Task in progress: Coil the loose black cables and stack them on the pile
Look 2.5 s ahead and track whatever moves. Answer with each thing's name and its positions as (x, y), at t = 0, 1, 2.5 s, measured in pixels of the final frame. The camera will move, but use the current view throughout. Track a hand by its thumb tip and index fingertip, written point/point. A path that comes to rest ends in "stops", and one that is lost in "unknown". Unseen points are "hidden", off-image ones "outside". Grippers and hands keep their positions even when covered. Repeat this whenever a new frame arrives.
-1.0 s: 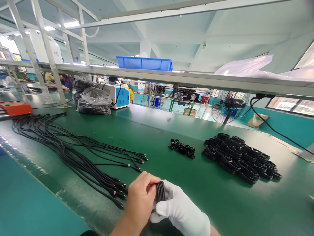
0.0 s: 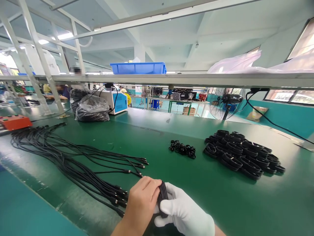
coiled black cable: (162, 195) (164, 190) (166, 188)
left hand: (154, 185)/(164, 183) (152, 187)/(158, 180) (152, 183)/(156, 185)
right hand: (162, 207)/(156, 192) (162, 209)/(159, 187) (163, 206)/(161, 189)

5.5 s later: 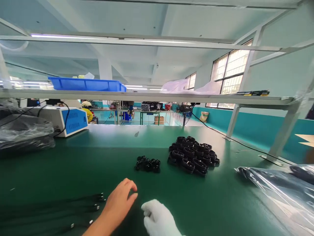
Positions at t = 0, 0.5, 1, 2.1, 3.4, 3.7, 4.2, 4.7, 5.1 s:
bunch of black elastic bands: hidden (142, 161) (141, 186) (148, 204) (151, 204) (142, 195) stops
left hand: (134, 194)/(136, 193) (144, 162)/(144, 162) (142, 191)/(143, 187) (143, 200)/(146, 205) (145, 205)/(149, 209) (147, 216)/(152, 215) (138, 214)/(141, 219) (145, 204)/(148, 210) (132, 200)/(133, 207)

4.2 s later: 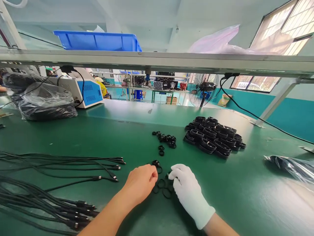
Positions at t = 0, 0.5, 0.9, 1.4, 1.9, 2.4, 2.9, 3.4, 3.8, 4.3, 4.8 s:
left hand: (154, 179)/(157, 183) (162, 172)/(164, 178) (149, 167)/(150, 173) (146, 166)/(149, 169) (157, 174)/(163, 179) (157, 172)/(160, 176) (153, 171)/(157, 174) (148, 174)/(148, 178) (151, 165)/(153, 168) (152, 168)/(153, 173) (154, 162)/(155, 163)
right hand: (179, 180)/(169, 179) (172, 176)/(171, 181) (176, 174)/(175, 182) (177, 173)/(172, 174) (171, 176)/(172, 183) (177, 176)/(175, 184) (176, 174)/(178, 180) (173, 173)/(180, 186) (173, 175)/(172, 180) (174, 181)/(171, 186) (179, 174)/(173, 171)

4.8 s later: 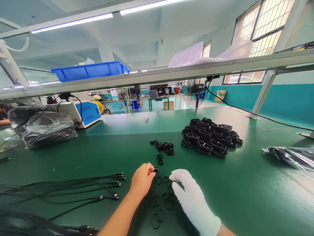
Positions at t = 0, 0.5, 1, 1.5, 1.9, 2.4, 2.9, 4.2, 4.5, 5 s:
bunch of black elastic bands: (156, 170) (155, 169) (156, 170) (158, 174) (155, 174) (152, 178) (155, 173) (157, 171) (159, 173) hidden
left hand: (153, 173)/(154, 174) (151, 171)/(154, 174) (147, 173)/(149, 175) (145, 172)/(152, 173) (151, 174)/(153, 178) (146, 180)/(145, 185) (153, 174)/(153, 178) (147, 173)/(152, 176) (150, 173)/(155, 171) (151, 177)/(153, 179)
right hand: (176, 182)/(171, 180) (161, 170)/(160, 173) (158, 170)/(160, 175) (160, 172)/(162, 178) (160, 172)/(162, 177) (164, 171)/(170, 179) (159, 175)/(160, 176) (158, 171)/(160, 177) (159, 171)/(160, 176) (162, 168)/(163, 174)

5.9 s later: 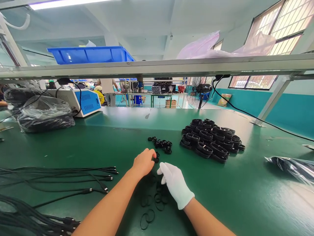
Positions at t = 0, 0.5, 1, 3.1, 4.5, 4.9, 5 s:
long black cable: hidden hidden hidden outside (5, 219) (75, 224) (86, 218)
small clump of black elastic bands: (156, 160) (156, 167) (156, 170) hidden hidden hidden hidden
left hand: (151, 160)/(153, 160) (151, 164)/(152, 167) (151, 171)/(155, 170) outside unknown
right hand: (163, 162)/(160, 174) (160, 167)/(159, 167) (159, 169)/(160, 174) outside outside outside outside

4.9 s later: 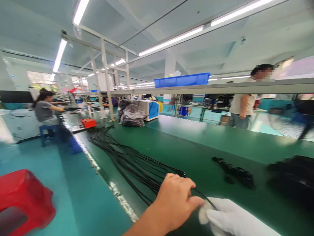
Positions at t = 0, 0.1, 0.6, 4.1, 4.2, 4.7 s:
long black cable: (200, 193) (210, 194) (251, 226) outside (282, 225) outside
left hand: (201, 200)/(196, 190) (204, 198)/(203, 186) (250, 217)/(247, 225) unknown
right hand: (207, 209)/(204, 220) (222, 221)/(214, 232) (246, 229)/(223, 233) outside/(265, 213) outside/(294, 209) (292, 230)/(266, 221)

